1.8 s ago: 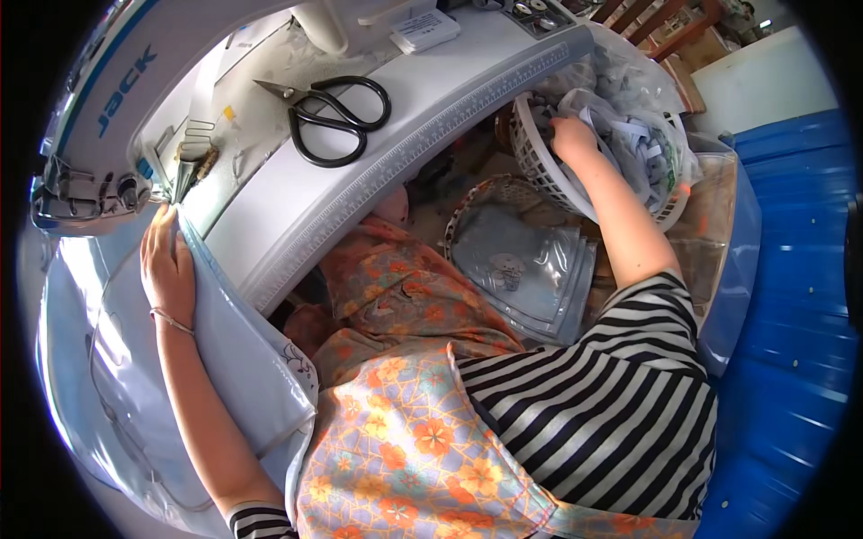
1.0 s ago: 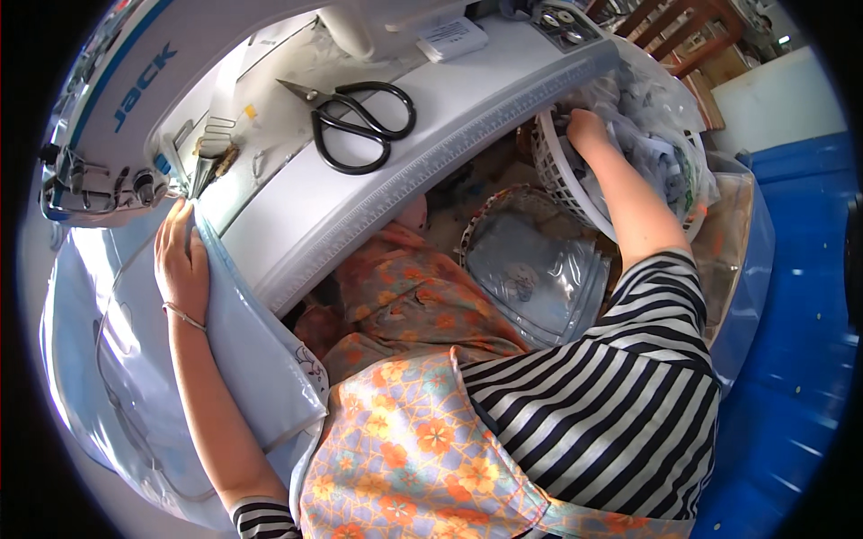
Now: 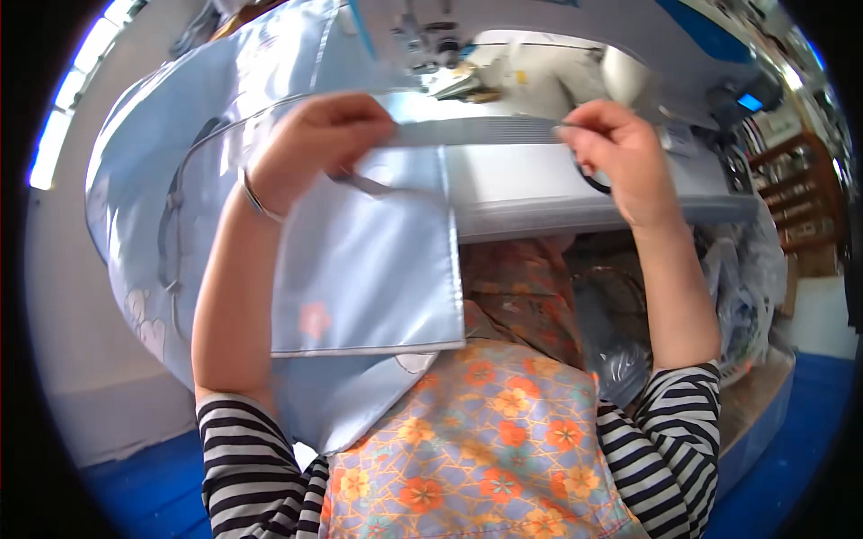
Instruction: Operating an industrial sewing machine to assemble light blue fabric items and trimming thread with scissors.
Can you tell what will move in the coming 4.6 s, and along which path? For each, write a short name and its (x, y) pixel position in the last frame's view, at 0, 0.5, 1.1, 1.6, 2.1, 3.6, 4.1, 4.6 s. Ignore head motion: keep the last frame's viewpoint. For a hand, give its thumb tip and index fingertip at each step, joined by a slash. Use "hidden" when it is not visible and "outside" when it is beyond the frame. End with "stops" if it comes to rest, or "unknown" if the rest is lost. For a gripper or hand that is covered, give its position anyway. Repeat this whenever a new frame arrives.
light blue printed apron: (276, 216) (270, 224) (275, 212) (291, 222) (276, 238) (275, 205) (270, 193) (259, 204)
long gray fabric strap: (411, 133) (332, 114) (319, 132) (351, 114) (351, 114) (351, 114) (368, 105) (368, 77)
left hand: (378, 125)/(385, 134) (417, 126)/(426, 114) (423, 129)/(427, 116) (258, 162)/(259, 120) (124, 295)/(134, 294) (428, 174)/(432, 138) (415, 143)/(420, 131) (381, 131)/(402, 108)
right hand: (567, 127)/(561, 124) (447, 106)/(458, 109) (459, 126)/(448, 115) (478, 238)/(445, 216) (464, 212)/(445, 195) (461, 281)/(440, 266) (477, 213)/(444, 209) (409, 154)/(406, 153)

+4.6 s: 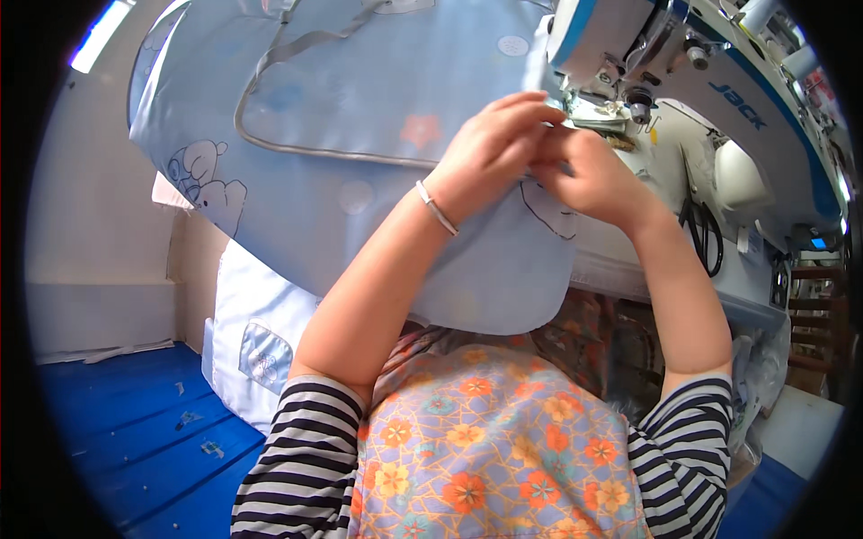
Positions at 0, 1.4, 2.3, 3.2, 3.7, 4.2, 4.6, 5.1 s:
light blue printed apron: (351, 141) (389, 145) (389, 128) (394, 113) (393, 123) (366, 123) stops
long gray fabric strap: (535, 65) (543, 112) (540, 98) (536, 92) (544, 89) hidden hidden hidden
left hand: (529, 127)/(555, 114) (556, 181)/(565, 165) (549, 168)/(562, 153) (546, 158)/(563, 132) (410, 268)/(433, 218) (396, 207)/(431, 173) (439, 236)/(443, 215) (554, 235)/(552, 224)
right hand: (541, 162)/(533, 158) (562, 276)/(548, 249) (588, 159)/(572, 134) (586, 168)/(571, 143) (585, 183)/(568, 162) (572, 194)/(559, 167) (565, 192)/(558, 158) (578, 196)/(566, 179)

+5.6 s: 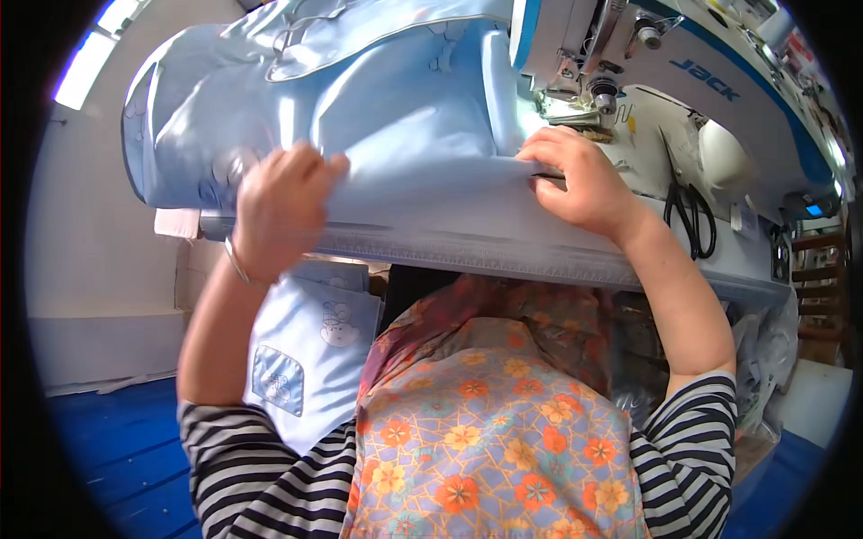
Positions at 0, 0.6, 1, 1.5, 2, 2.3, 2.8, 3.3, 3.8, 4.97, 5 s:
light blue printed apron: (330, 115) (317, 161) (339, 143) (342, 123) (337, 104) (326, 96) (345, 109) (338, 137) (338, 190) (351, 163) (347, 169)
left hand: (317, 199)/(343, 165) (520, 200)/(521, 186) (519, 183)/(522, 157) (527, 146)/(525, 135) (482, 116)/(487, 116) (462, 86)/(423, 82) (534, 246)/(526, 223) (392, 141)/(352, 104) (248, 309)/(229, 279) (106, 178)/(138, 115) (105, 171)/(136, 116)
right hand: (542, 184)/(523, 160) (518, 274)/(503, 246) (564, 245)/(543, 228) (582, 195)/(563, 181) (550, 175)/(533, 163) (538, 163)/(526, 150) (486, 254)/(454, 196) (513, 319)/(492, 280) (500, 379)/(493, 313) (449, 356)/(433, 350) (444, 357)/(429, 351)

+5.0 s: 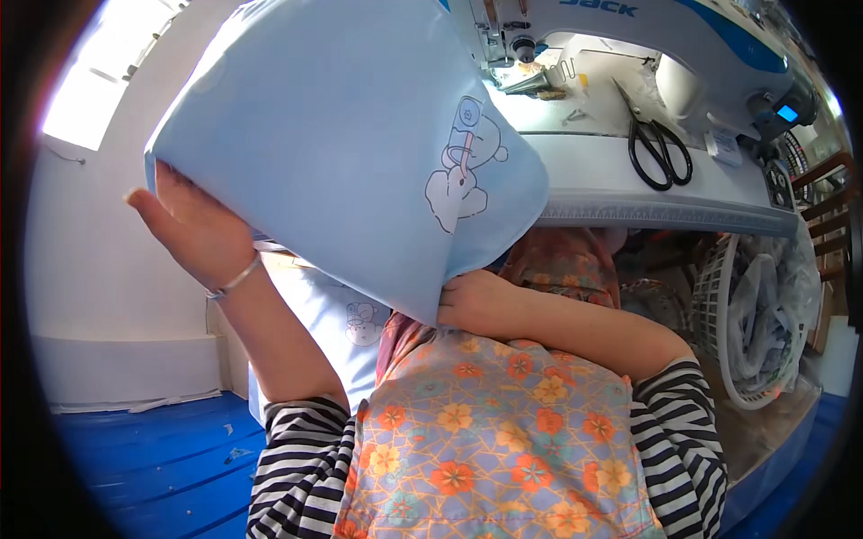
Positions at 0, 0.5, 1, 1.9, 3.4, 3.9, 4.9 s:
light blue printed apron: (344, 155) (346, 188) (361, 231) (372, 217) (371, 147) stops
left hand: (169, 167)/(186, 134) (269, 301)/(260, 287) (283, 279)/(275, 270) (262, 186)/(268, 180) (458, 135)/(469, 132) stops
right hand: (452, 316)/(437, 311) (489, 314)/(472, 305) (510, 273)/(498, 265) (513, 200)/(496, 185) (733, 260)/(732, 258) (729, 288)/(725, 287) (736, 333)/(735, 333)

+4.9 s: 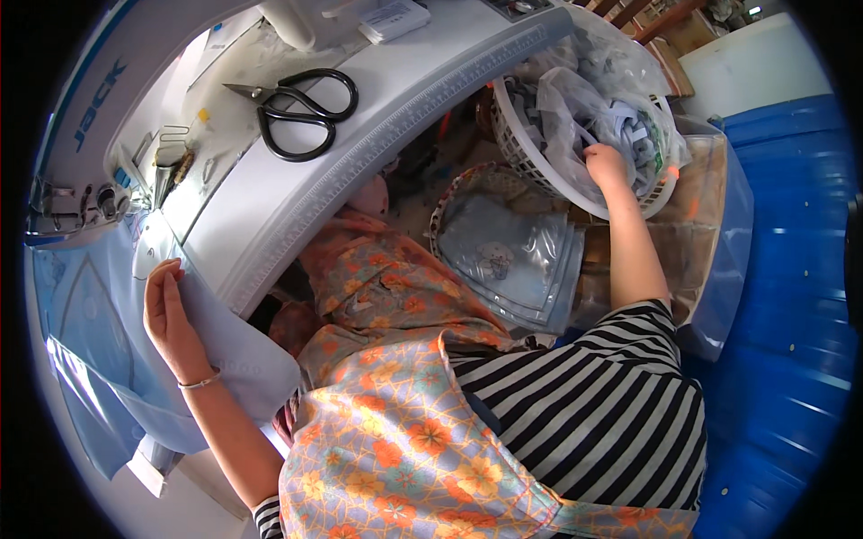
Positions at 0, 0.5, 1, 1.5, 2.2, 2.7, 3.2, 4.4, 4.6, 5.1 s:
light blue printed apron: (135, 344) (135, 344) (135, 344) (135, 344) (135, 344) (146, 357) (132, 344) (131, 353) (127, 340) (127, 340)
short gray strap with black buckle: (587, 137) (596, 145) (326, 162) (186, 327) (173, 266) (139, 240) (133, 256) (129, 243) stops
left hand: (166, 277)/(176, 263) (165, 273)/(175, 261) (222, 237)/(235, 216) (156, 258)/(189, 224) (177, 264)/(178, 249) (178, 230)/(175, 226) (183, 242)/(173, 230) (171, 268)/(162, 239) stops
right hand: (585, 152)/(584, 152) (604, 146)/(602, 146) (401, 134)/(393, 130) (213, 285)/(199, 290) (184, 228)/(181, 221) (169, 195)/(173, 186) (181, 205)/(170, 205) (263, 181)/(240, 180) (398, 14)/(403, 6) (406, 10)/(410, 3)

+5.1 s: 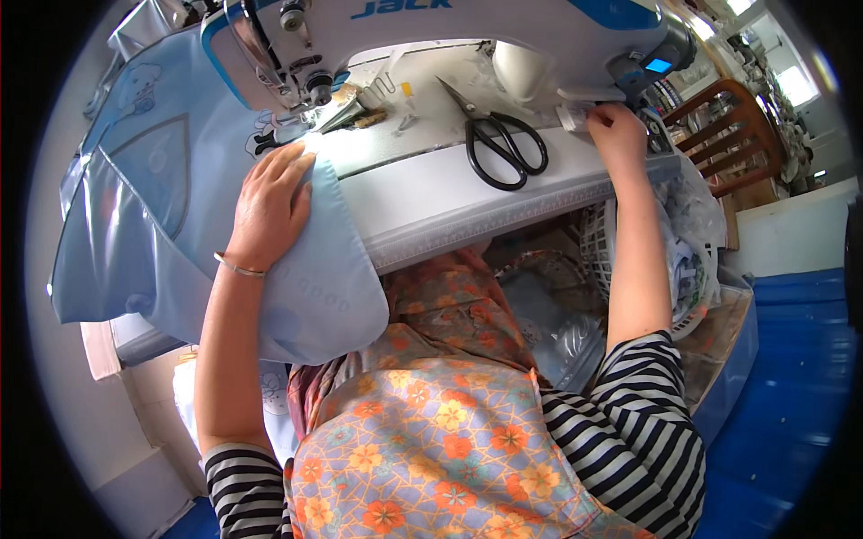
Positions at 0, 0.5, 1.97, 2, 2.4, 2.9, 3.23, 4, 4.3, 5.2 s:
light blue printed apron: (209, 216) (203, 229) (207, 242) (204, 238) (200, 214) (188, 198) (189, 223) (191, 216) (171, 217) (222, 286)
small white label: (588, 116) (312, 140) (278, 124) (278, 124) (278, 124) hidden hidden hidden hidden hidden
left hand: (299, 186)/(308, 156) (311, 181)/(319, 154) (235, 359)/(243, 320) (232, 353)/(242, 314) (214, 306)/(228, 261) (214, 265)/(224, 223) (256, 304)/(248, 273) (228, 206)/(221, 195) (148, 243)/(143, 247) (323, 230)/(330, 179)
right hand: (590, 114)/(592, 109) (329, 153)/(328, 146) (351, 168)/(322, 159) (351, 168)/(322, 159) (352, 170)/(328, 163) (338, 180)/(320, 160) (335, 179)/(314, 155) (347, 179)/(326, 177) (344, 181)/(324, 181) (398, 384)/(391, 379)

